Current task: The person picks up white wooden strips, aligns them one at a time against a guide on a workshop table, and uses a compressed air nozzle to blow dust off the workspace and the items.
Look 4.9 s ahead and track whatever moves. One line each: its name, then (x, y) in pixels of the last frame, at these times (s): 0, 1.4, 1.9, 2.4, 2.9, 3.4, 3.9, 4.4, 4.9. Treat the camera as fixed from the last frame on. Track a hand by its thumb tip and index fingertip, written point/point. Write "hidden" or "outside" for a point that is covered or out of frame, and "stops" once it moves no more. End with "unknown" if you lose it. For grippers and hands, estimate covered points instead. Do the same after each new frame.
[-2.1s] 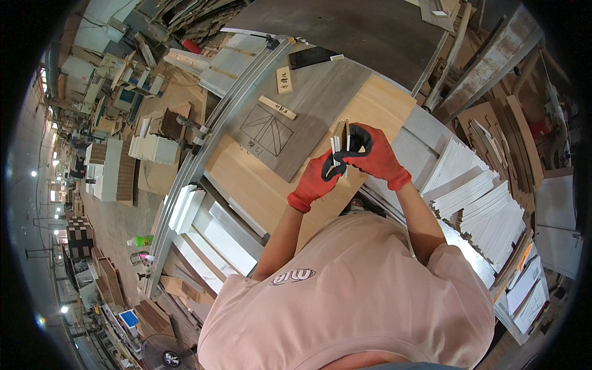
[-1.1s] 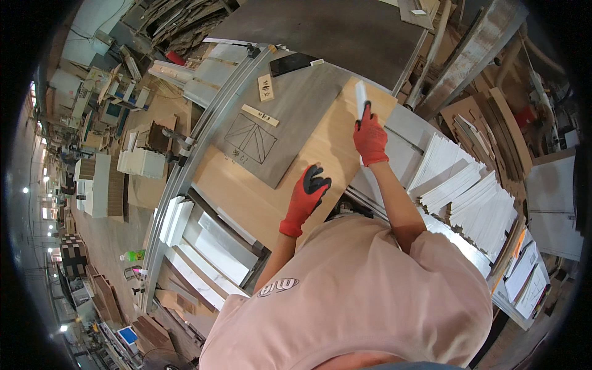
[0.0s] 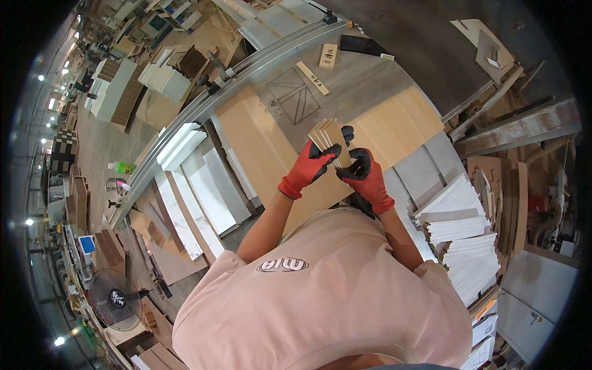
bundle of white wooden strips: (331, 143) (353, 152) (367, 154) (359, 121) (380, 67) (377, 62) stops
left hand: (336, 150)/(339, 125) (360, 175)/(363, 147) (367, 175)/(367, 149) (369, 138)/(370, 108) (340, 75)/(332, 52) (348, 64)/(351, 53) stops
right hand: (342, 174)/(351, 152) (354, 176)/(357, 160) (358, 171)/(362, 158) (389, 123)/(394, 114) (418, 71)/(418, 71) (413, 68)/(414, 72) (405, 66)/(410, 73) (368, 69)/(367, 57) (367, 66)/(365, 60)

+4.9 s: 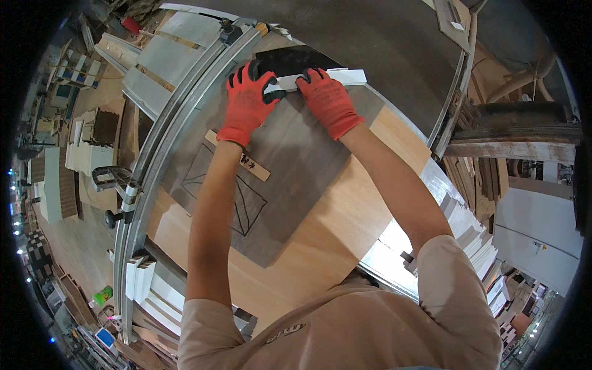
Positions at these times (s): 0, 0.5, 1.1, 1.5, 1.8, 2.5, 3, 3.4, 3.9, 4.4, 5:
bundle of white wooden strips: (314, 80) (318, 81) (323, 81) (324, 82) (324, 82) (323, 84) (319, 85) (312, 85) (303, 85) (313, 82) (310, 369)
left hand: (274, 97)/(271, 76) (273, 98)/(267, 76) (271, 97)/(266, 74) (269, 96)/(265, 74) (269, 97)/(265, 74) (272, 95)/(267, 73) (275, 93)/(269, 69) (277, 95)/(273, 71) (279, 98)/(271, 76) (323, 241)/(310, 231) (260, 295)/(266, 255)
right hand: (307, 91)/(302, 81) (299, 92)/(294, 80) (299, 92)/(293, 78) (295, 90)/(289, 77) (293, 91)/(288, 78) (295, 88)/(291, 77) (300, 87)/(295, 76) (303, 91)/(299, 76) (323, 91)/(333, 68) (351, 80)/(357, 60) (404, 217)/(412, 197)

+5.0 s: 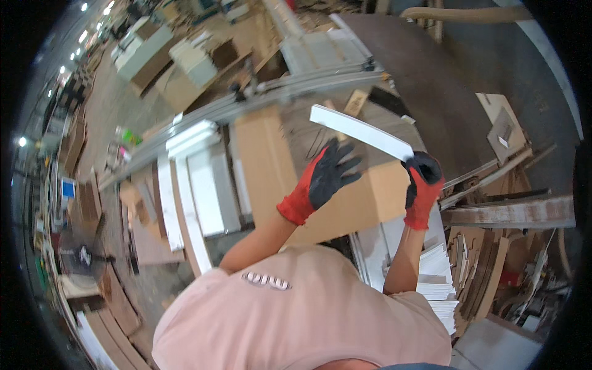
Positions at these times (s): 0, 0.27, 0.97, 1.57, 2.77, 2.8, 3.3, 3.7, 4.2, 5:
bundle of white wooden strips: (364, 131) (278, 175) (184, 233) (210, 177) (202, 131) (199, 131) (192, 138) stops
left hand: (324, 151)/(339, 140) (285, 183)/(277, 148) (199, 244)/(187, 199) (209, 178)/(207, 172) (196, 129)/(202, 129) (197, 128)/(202, 127) (269, 180)/(267, 161) (305, 243)/(322, 227) (312, 244)/(320, 224) (285, 297)/(288, 278)
right hand: (410, 166)/(417, 157) (363, 218)/(380, 200) (294, 263)/(288, 256) (280, 227)/(281, 216) (282, 235)/(280, 230) (282, 235)/(281, 230) (278, 239)/(278, 236) (323, 296)/(333, 294) (417, 365)/(418, 366) outside

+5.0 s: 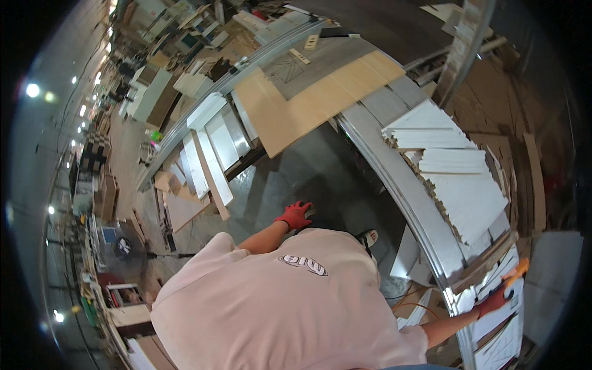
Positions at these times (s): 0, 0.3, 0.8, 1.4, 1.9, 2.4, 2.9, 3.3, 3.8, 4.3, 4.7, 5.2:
orange air blow gun with hose: (516, 273) (505, 326) (353, 290) (364, 178) (345, 73) (354, 33) (377, 29) (394, 48) (331, 15) (324, 114) (339, 166) (471, 279)
left hand: (311, 224)/(311, 203) (323, 215)/(327, 200) (328, 232)/(351, 222) (291, 188)/(308, 167) (301, 132)/(309, 117) (296, 131)/(296, 124) (306, 130)/(303, 124) (305, 116)/(305, 110) (156, 116)/(138, 105) (143, 108)/(123, 100) (161, 82)/(142, 69) (227, 72)/(211, 38)
right hand: (505, 284)/(510, 288) (495, 320)/(498, 313) (345, 308)/(362, 294) (370, 175)/(366, 178) (352, 72)/(344, 73) (359, 30)/(350, 35) (378, 28)/(373, 33) (388, 44)/(390, 50) (329, 26)/(321, 44) (317, 82)/(307, 94) (345, 138)/(327, 135) (464, 279)/(459, 280)

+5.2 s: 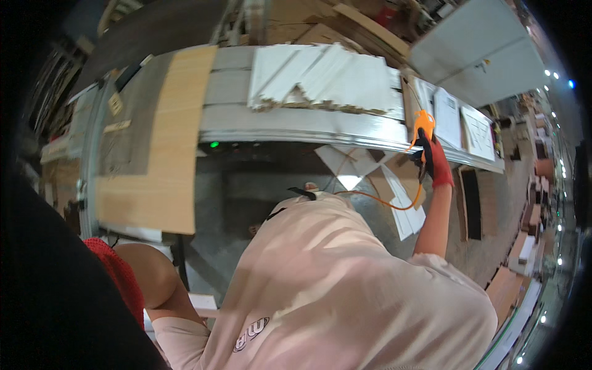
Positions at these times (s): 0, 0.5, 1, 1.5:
orange air blow gun with hose: (424, 128) (436, 109) stops
left hand: (89, 208)/(32, 185) (261, 144)/(231, 110) (284, 259)/(280, 252) (289, 226)/(286, 219)
right hand: (421, 133)/(416, 137) (421, 118)/(415, 116) (350, 194)/(342, 184) (310, 213)/(296, 208)

